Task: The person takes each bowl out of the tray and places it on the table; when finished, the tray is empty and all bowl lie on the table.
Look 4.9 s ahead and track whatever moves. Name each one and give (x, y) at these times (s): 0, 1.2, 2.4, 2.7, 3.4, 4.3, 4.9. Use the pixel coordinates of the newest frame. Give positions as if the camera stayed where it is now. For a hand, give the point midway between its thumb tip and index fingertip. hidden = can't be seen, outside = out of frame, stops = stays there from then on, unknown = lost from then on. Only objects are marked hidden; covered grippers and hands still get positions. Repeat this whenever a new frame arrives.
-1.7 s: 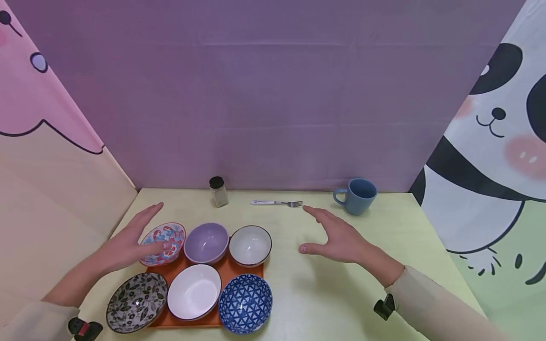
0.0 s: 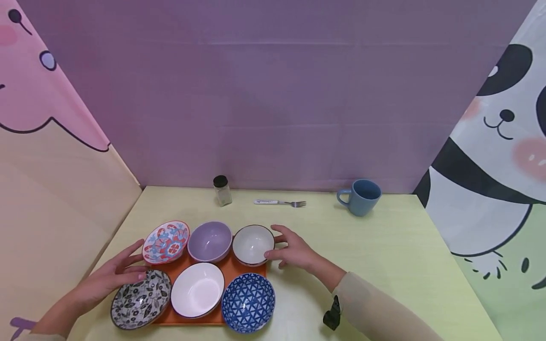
white bowl with dark rim: (253, 245) (253, 245) (272, 231) (279, 229) (302, 235) (308, 239) (310, 239)
purple bowl: (210, 242) (210, 242) (220, 243) (226, 242) (240, 244) stops
red and blue floral bowl: (166, 242) (166, 242) (176, 242) (181, 242) (196, 242) stops
left hand: (140, 253) (138, 253) (143, 250) (148, 250) (162, 250) (152, 240) (148, 240)
right hand: (260, 238) (261, 237) (280, 225) (288, 223) (310, 231) (316, 235) (311, 224)

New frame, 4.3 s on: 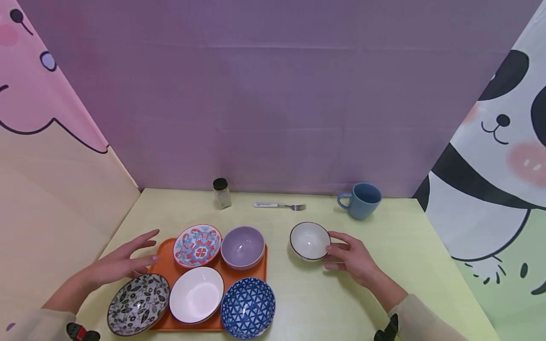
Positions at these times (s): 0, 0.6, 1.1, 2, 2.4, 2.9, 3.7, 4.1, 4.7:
purple bowl: (243, 248) (243, 248) (243, 248) (243, 248) (243, 248) (243, 248) (242, 249) (246, 246) (277, 230)
left hand: (154, 243) (150, 243) (150, 246) (152, 254) stops
right hand: (317, 239) (312, 226) (267, 234) (250, 244) (249, 246) (249, 242) (251, 239) (255, 235) (287, 222)

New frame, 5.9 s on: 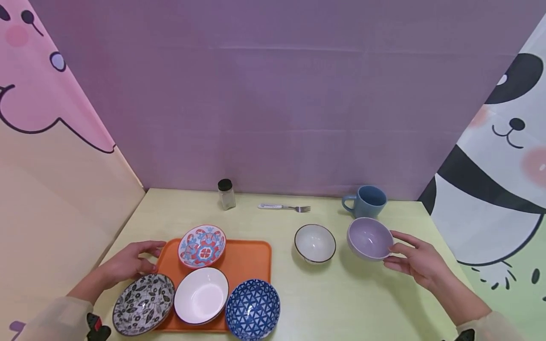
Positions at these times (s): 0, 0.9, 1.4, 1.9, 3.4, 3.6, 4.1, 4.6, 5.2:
purple bowl: (370, 239) (365, 247) (365, 247) (368, 251) stops
right hand: (374, 238) (371, 245) (371, 246) (374, 245) (235, 235) (227, 235) (217, 235) (216, 237) (214, 239)

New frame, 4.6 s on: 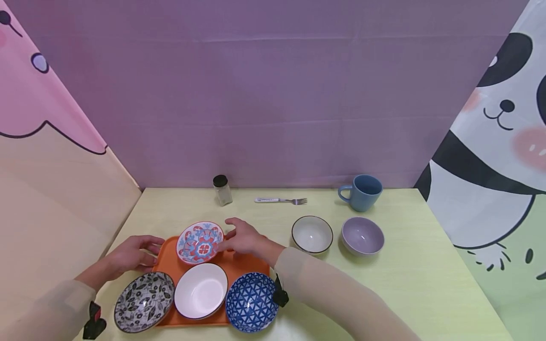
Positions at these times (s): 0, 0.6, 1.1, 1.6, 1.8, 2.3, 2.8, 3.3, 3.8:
red and blue floral bowl: (200, 242) (200, 243) (200, 244) (205, 244) (208, 242) (213, 238) (227, 235) (260, 224) (302, 219)
right hand: (214, 233) (212, 235) (210, 237) (215, 232) (219, 230) (224, 226) (239, 223) (272, 214) (314, 211)

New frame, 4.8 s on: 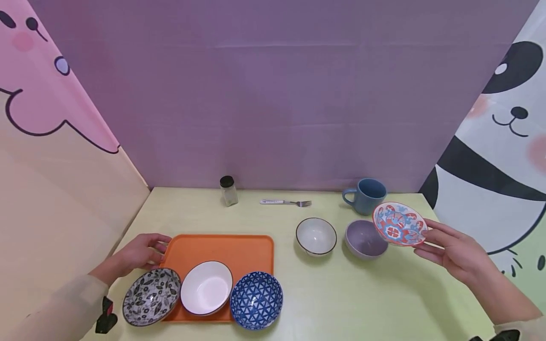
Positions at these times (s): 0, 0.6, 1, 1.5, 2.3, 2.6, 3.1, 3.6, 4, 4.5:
red and blue floral bowl: (400, 224) (416, 236) (415, 240) stops
right hand: (410, 224) (425, 242) (424, 247) (424, 250) (422, 250) (428, 242) (386, 233) (332, 245) (301, 258) (278, 275)

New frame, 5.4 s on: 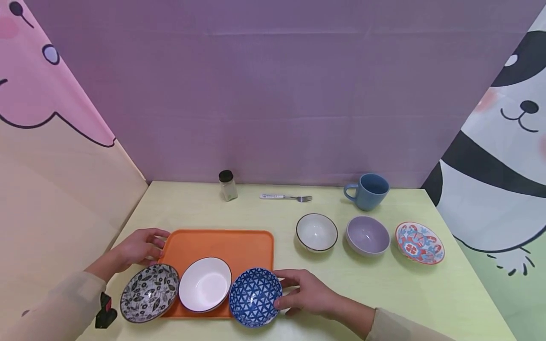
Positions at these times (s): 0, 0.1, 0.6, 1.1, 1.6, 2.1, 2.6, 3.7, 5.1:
blue triangle-patterned bowl: (256, 297) (256, 298) (255, 298) (256, 295) (273, 283) (300, 280) (314, 285) (317, 287) (317, 293)
right hand: (263, 286) (264, 286) (264, 282) (266, 278) (282, 267) (309, 267) (323, 273) (326, 278) (273, 255)

